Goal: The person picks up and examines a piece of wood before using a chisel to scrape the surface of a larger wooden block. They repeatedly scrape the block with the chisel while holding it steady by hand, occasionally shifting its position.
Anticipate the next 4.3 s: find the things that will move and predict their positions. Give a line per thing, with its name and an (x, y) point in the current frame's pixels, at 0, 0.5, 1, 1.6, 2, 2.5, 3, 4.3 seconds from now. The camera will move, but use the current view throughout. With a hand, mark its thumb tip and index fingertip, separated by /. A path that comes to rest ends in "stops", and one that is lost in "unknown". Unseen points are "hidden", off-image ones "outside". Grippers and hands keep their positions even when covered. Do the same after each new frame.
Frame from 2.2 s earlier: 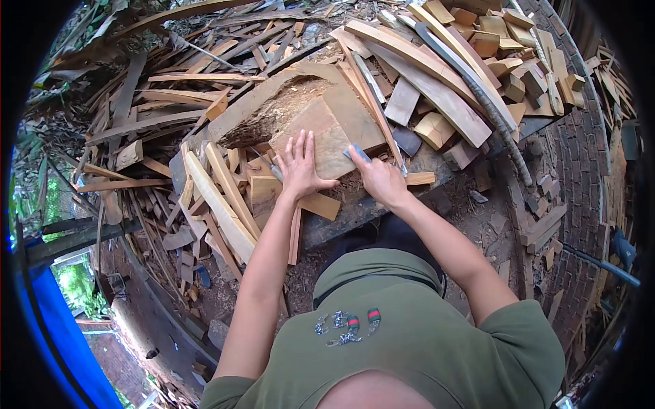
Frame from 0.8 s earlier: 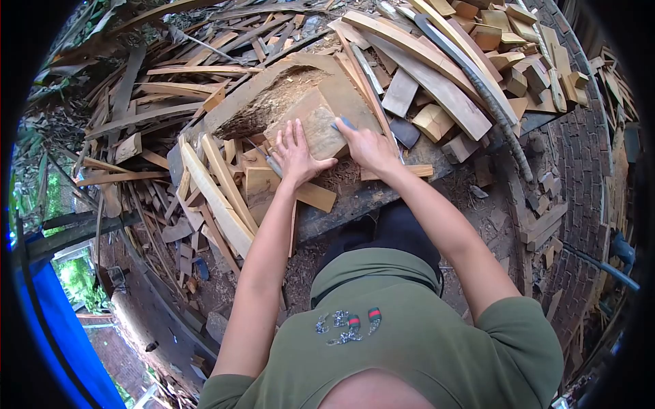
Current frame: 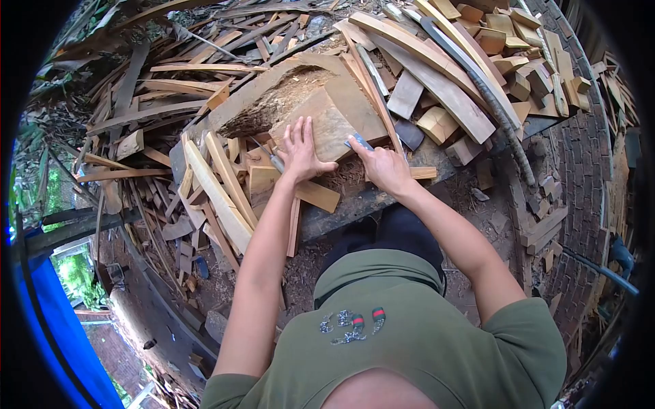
flat blue-grey chisel blade: (360, 142) (353, 132) (349, 134) (336, 116) (334, 116) (330, 109) (338, 127) (339, 128)
left hand: (333, 170)/(306, 120) (339, 166)/(291, 121) (337, 169)/(292, 122) unknown
right hand: (367, 156)/(350, 137) (365, 148)/(345, 133) (359, 152)/(339, 135) (340, 128)/(322, 115) (340, 130)/(322, 115) (333, 121)/(318, 107) (347, 143)/(325, 124) (345, 143)/(327, 128)

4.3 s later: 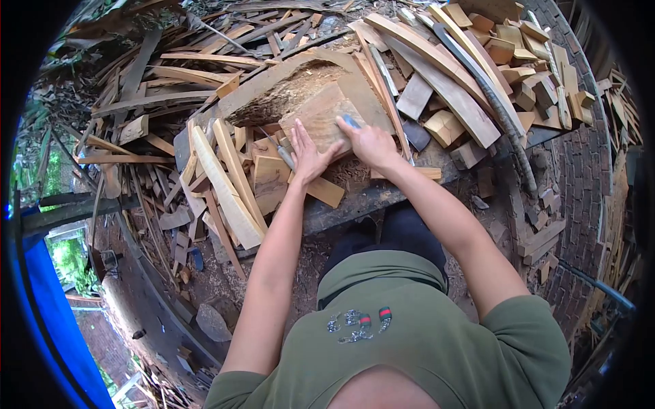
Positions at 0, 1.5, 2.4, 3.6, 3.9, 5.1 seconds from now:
flat blue-grey chisel blade: (350, 122) (361, 117) (369, 139) (344, 119) (346, 123) (355, 132)
left hand: (345, 147)/(294, 120) (338, 160)/(305, 115) (345, 166)/(306, 115) (348, 160)/(300, 115) stops
right hand: (355, 137)/(339, 121) (368, 132)/(353, 114) (380, 154)/(359, 138) (352, 135)/(334, 119) (352, 138)/(334, 124) (364, 147)/(343, 132)

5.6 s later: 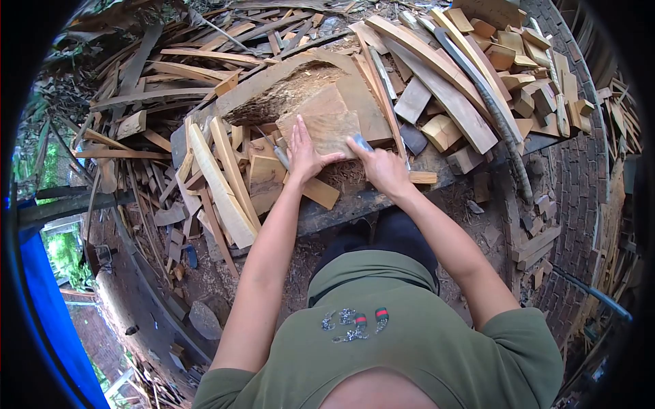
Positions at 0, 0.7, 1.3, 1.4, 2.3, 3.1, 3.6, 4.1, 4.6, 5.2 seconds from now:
flat blue-grey chisel blade: (361, 143) (351, 116) (341, 112) (341, 111) (352, 128) (341, 113) (340, 114) (343, 109) (339, 126) (339, 126)
right hand: (368, 157)/(349, 138) (354, 127)/(340, 113) (347, 122)/(331, 112) (345, 122)/(331, 112) (361, 143)/(342, 128) (349, 128)/(330, 113) (349, 129)/(329, 113) (347, 120)/(333, 109) (345, 140)/(331, 125) (345, 138)/(328, 125)

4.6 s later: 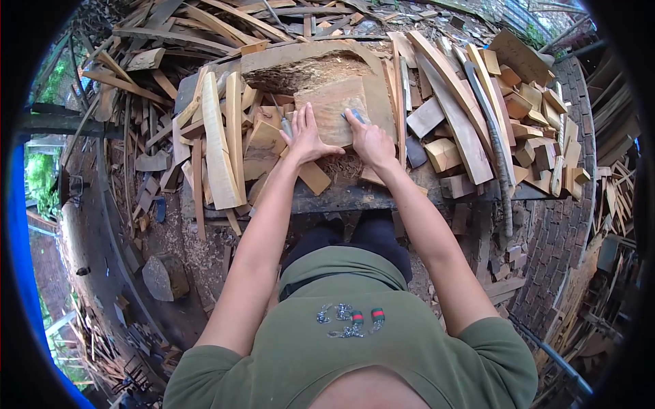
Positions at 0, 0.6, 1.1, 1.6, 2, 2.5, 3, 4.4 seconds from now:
flat blue-grey chisel blade: (356, 116) (357, 115) (356, 120) (362, 127) (361, 110) (369, 109) (372, 109) (373, 118)
right hand: (358, 130)/(349, 113) (359, 127)/(347, 111) (357, 134)/(346, 117) (366, 144)/(354, 125) (365, 124)/(353, 105) (373, 122)/(361, 103) (376, 120)/(365, 102) (377, 132)/(365, 111)

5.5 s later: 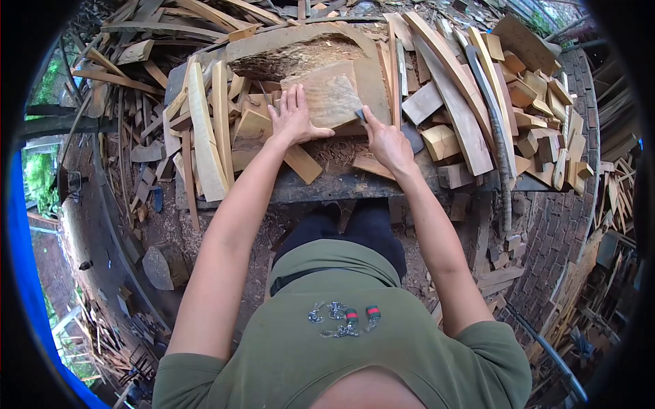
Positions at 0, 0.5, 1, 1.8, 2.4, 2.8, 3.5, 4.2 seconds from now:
flat blue-grey chisel blade: (361, 115) (363, 114) (353, 101) (347, 113) (339, 94) stops
right hand: (370, 126)/(366, 107) (365, 128)/(359, 110) (355, 114)/(347, 97) (352, 129)/(343, 113) (340, 108)/(332, 92) (346, 111)/(335, 96) (340, 106)/(329, 89) (344, 108)/(333, 92)

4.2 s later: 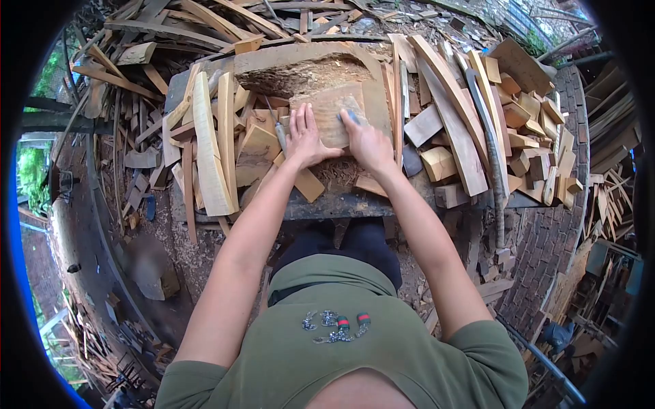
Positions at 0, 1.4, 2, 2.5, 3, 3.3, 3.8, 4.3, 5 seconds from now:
flat blue-grey chisel blade: (352, 117) (358, 97) (359, 96) (352, 105) (343, 101) (341, 109) (361, 115) (357, 119) (373, 148)
right hand: (354, 131)/(343, 115) (358, 107)/(351, 95) (358, 107)/(350, 92) (354, 120)/(344, 103) (343, 111)/(335, 97) (348, 118)/(345, 96) (363, 132)/(357, 114) (359, 134)/(348, 111) (375, 165)/(365, 139)

